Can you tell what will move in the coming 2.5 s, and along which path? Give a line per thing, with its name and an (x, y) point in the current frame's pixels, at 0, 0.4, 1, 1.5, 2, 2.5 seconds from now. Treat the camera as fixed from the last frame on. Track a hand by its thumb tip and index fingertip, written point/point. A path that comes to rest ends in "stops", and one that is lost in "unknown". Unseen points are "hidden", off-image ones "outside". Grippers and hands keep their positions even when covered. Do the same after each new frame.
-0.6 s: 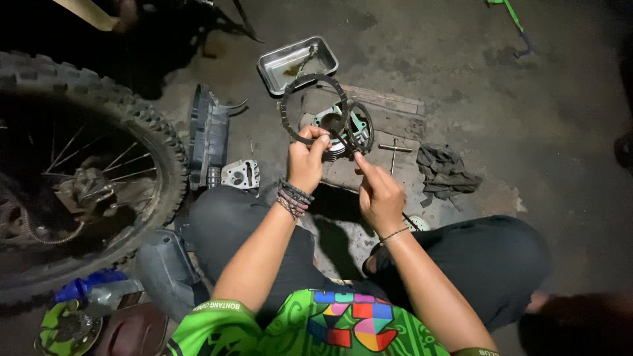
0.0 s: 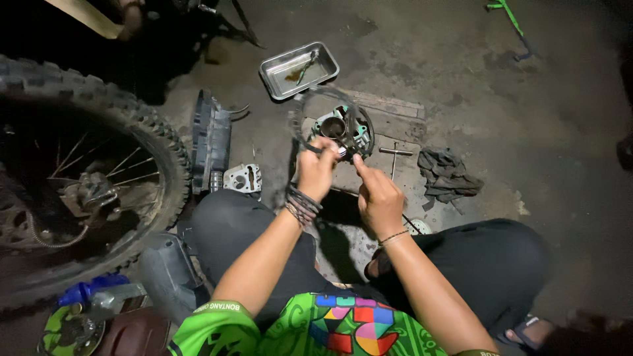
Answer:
black clutch friction plate ring: (323, 121) (328, 126) (334, 128) (285, 107) (312, 115) (322, 123)
left hand: (335, 148)/(338, 152) (339, 153)/(340, 155) (341, 155)/(344, 158) (302, 131)/(305, 132) (325, 141)/(327, 141) (332, 148)/(332, 150)

